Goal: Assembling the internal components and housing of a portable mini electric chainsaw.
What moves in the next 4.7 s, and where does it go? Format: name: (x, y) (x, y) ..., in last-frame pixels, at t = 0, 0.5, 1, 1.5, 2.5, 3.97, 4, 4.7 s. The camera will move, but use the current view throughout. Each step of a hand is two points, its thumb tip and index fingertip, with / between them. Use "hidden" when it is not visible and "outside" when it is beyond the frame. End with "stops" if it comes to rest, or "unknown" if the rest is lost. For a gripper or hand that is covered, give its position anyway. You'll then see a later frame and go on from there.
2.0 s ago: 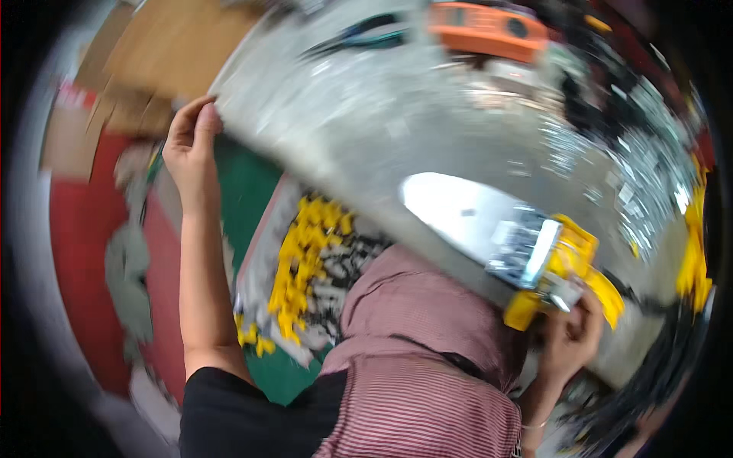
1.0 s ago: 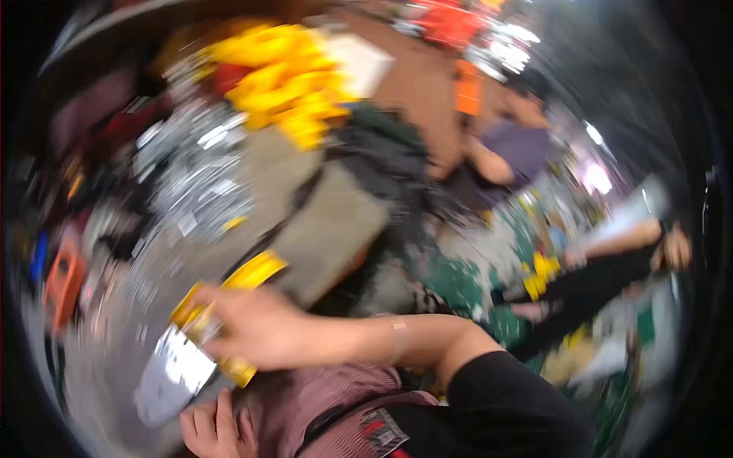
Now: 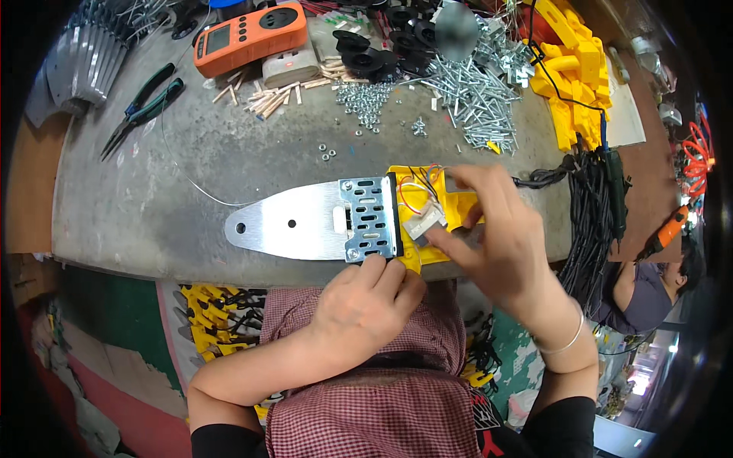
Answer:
yellow tool body with flat metal blade: (410, 218) (410, 210) (419, 208) (414, 208) (412, 216) (390, 231) (392, 233) (415, 225)
left hand: (401, 298)/(404, 286) (408, 295)/(408, 288) (411, 294)/(413, 282) (400, 296)/(414, 256) (403, 299)/(412, 259) (333, 274)/(338, 184) (335, 276)/(341, 188) (366, 285)/(374, 191)
right hand: (437, 231)/(451, 173) (449, 246)/(445, 207) (440, 237)/(449, 210) (434, 245)/(443, 217) (458, 249)/(455, 212) (431, 250)/(428, 226) (427, 252)/(425, 225) (445, 258)/(445, 214)

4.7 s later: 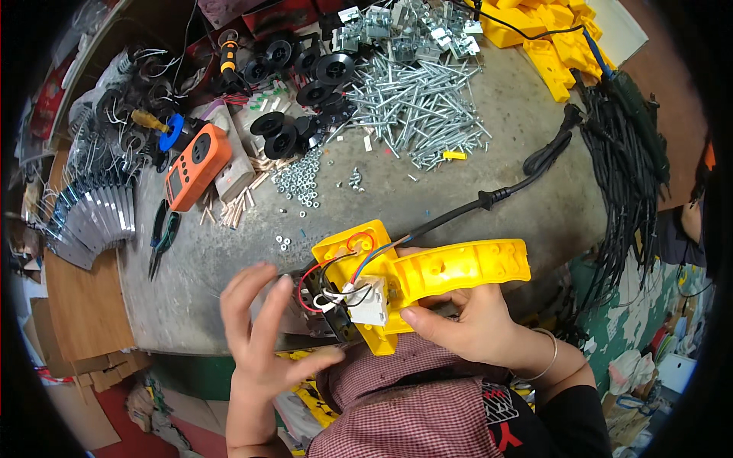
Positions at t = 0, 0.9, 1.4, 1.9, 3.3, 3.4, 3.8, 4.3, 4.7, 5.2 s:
yellow tool body with flat metal blade: (364, 289) (377, 274) (353, 266) (370, 256) (401, 294) (404, 294) (402, 294) (405, 303) (405, 301) (397, 292)
dark green electric screwdriver: (638, 114) (638, 114) (638, 114) (638, 114) (379, 396) (388, 393) (416, 366) (333, 94) (308, 105) (482, 323)
left hand: (340, 345)/(296, 286) (377, 320)/(384, 276) (337, 304)/(333, 281) (351, 291)/(339, 256) (388, 319)/(390, 281) (392, 321)/(394, 281) (390, 321)/(389, 282) (385, 321)/(385, 278) (383, 314)/(383, 276) (378, 303)/(379, 267)
right hand: (403, 312)/(400, 264) (390, 305)/(398, 266) (372, 289)/(387, 245) (432, 399)/(417, 260) outside/(620, 349) outside/(598, 373) outside/(581, 365) (463, 33)/(373, 18) (461, 16)/(361, 2) unknown

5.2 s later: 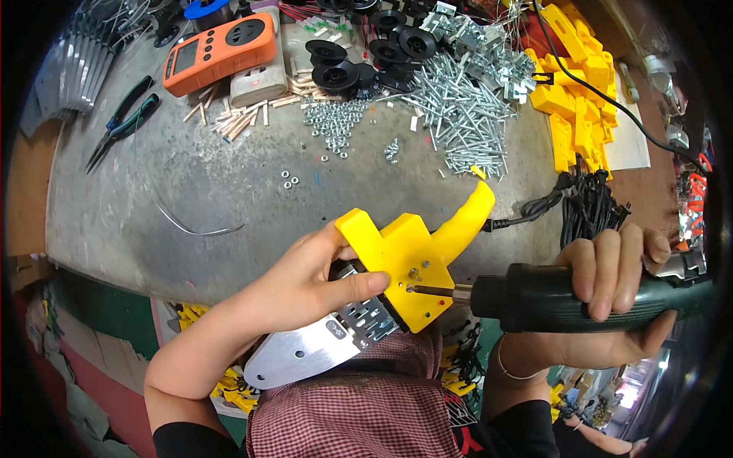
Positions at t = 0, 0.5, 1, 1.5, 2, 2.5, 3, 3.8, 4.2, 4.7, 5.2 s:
yellow tool body with flat metal blade: (405, 275) (406, 269) (403, 267) (414, 276) (339, 249) (365, 261) (363, 263) (366, 264) (375, 263) (362, 272) (353, 268)
black power cord: (515, 221) (515, 221) (515, 221) (515, 221) (515, 221) (516, 209) (512, 230) (527, 237) (520, 238) (517, 232) (517, 232)
dark green electric screwdriver: (584, 298) (566, 318) (530, 359) (631, 309) (609, 192) (614, 206) stops
left hand: (394, 281)/(383, 244) (398, 282)/(390, 242) (394, 288)/(383, 242) (395, 295)/(380, 248) (303, 283)/(330, 262) (338, 307)/(347, 255) (340, 288)/(349, 239) (343, 286)/(346, 211) (381, 314)/(360, 240) (355, 286)/(350, 234) (334, 289)/(342, 236)
right hand: (670, 324)/(663, 245) (644, 368)/(645, 275) (557, 456)/(604, 368) unknown

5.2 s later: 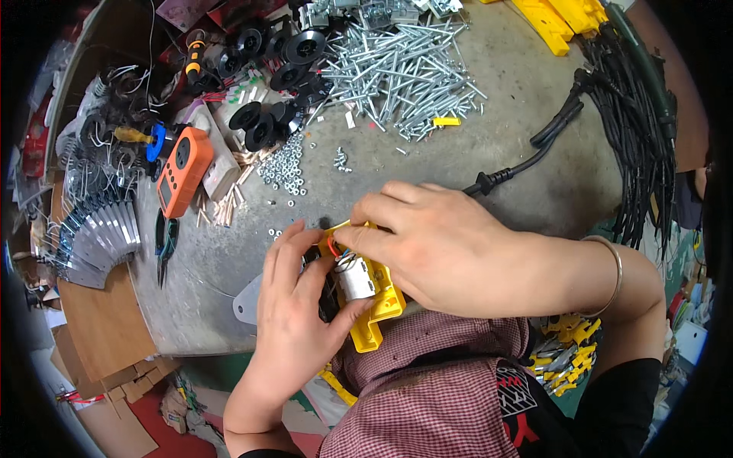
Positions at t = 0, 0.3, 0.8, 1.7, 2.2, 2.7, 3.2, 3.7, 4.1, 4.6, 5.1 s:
yellow tool body with flat metal blade: (360, 282) (360, 283) (360, 285) (363, 269) (360, 271) (360, 267) (363, 270) (360, 270) (359, 279) (356, 273) (362, 281)
black power cord: (513, 171) (513, 171) (513, 171) (486, 237) (494, 244) (407, 262) (405, 256) (517, 253) (504, 255) (512, 244) (521, 242)
left hand: (354, 305)/(331, 262) (374, 298)/(340, 250) (364, 300)/(335, 257) (392, 294)/(358, 232) (394, 306)/(381, 266) (386, 291)/(381, 266) (388, 298)/(391, 261) (385, 301)/(391, 269) (380, 307)/(388, 275) (372, 309)/(382, 276) (370, 309)/(384, 279)
right hand: (393, 269)/(350, 236) (394, 270)/(366, 243) (386, 268)/(361, 251) (509, 238)/(503, 219) (521, 244)/(507, 221) (434, 263)/(439, 236) (423, 260)/(445, 248) (397, 260)/(432, 268) (515, 268)/(517, 254) (515, 267)/(502, 234) (570, 30)/(581, 26)

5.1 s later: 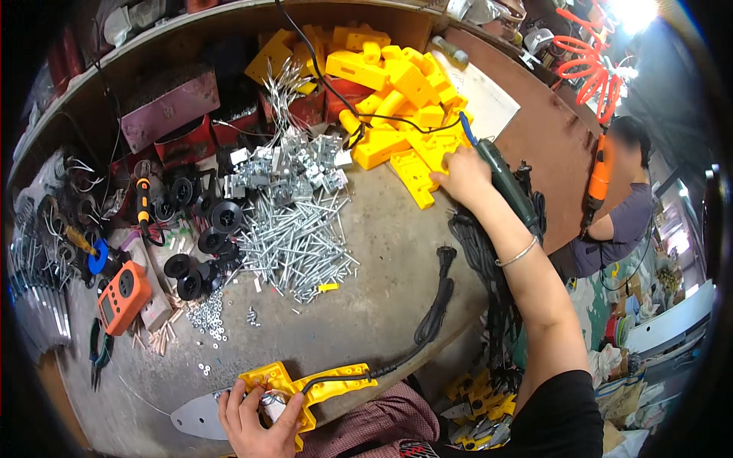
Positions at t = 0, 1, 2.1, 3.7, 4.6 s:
yellow tool body with flat metal blade: (277, 403) (282, 392) (260, 406) (256, 416) (242, 408)
yellow plastic housing cover: (441, 147) (423, 242) (268, 398) (270, 447) (261, 400)
left hand: (288, 424)/(294, 400) (292, 410)/(302, 386) (278, 432)/(249, 387) outside/(238, 423) (286, 443)/(241, 395)
right hand: (439, 174)/(450, 167) (406, 280)/(404, 267) (331, 385)/(303, 354) (334, 414)/(339, 384) (263, 361)/(322, 356)

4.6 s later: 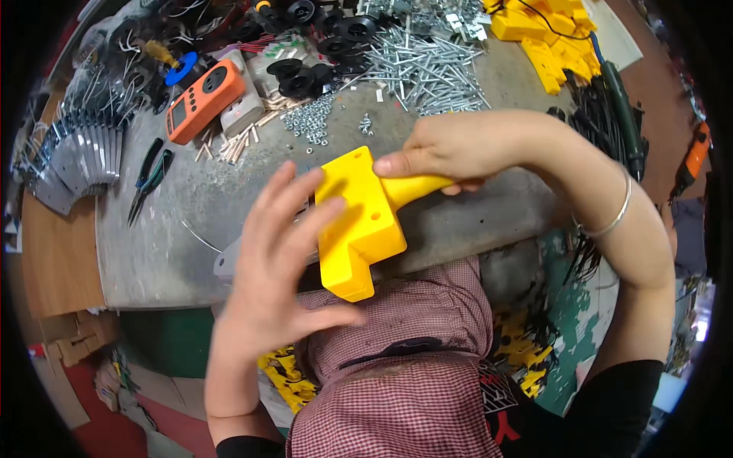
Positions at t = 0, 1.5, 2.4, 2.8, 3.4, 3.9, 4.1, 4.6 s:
yellow plastic housing cover: (362, 215) (371, 237) stops
long silver screw: hidden (432, 121) (341, 197) stops
long silver screw: hidden (453, 126) (371, 194) stops
long silver screw: hidden hidden (385, 183) (404, 260) hidden hidden hidden hidden
left hand: (365, 289)/(340, 200) (400, 150)/(411, 139) (334, 218)/(337, 195) (293, 211)/(306, 188) (289, 212)/(304, 191) (295, 213)/(306, 194) (327, 183)/(339, 164) (403, 118)/(400, 108)
right hand: (375, 170)/(437, 191) (456, 136)/(456, 122) (374, 200)/(374, 185) (390, 284)/(401, 254) (410, 294)/(419, 272) (402, 297)/(406, 274) (409, 294)/(415, 267) (417, 286)/(410, 268)

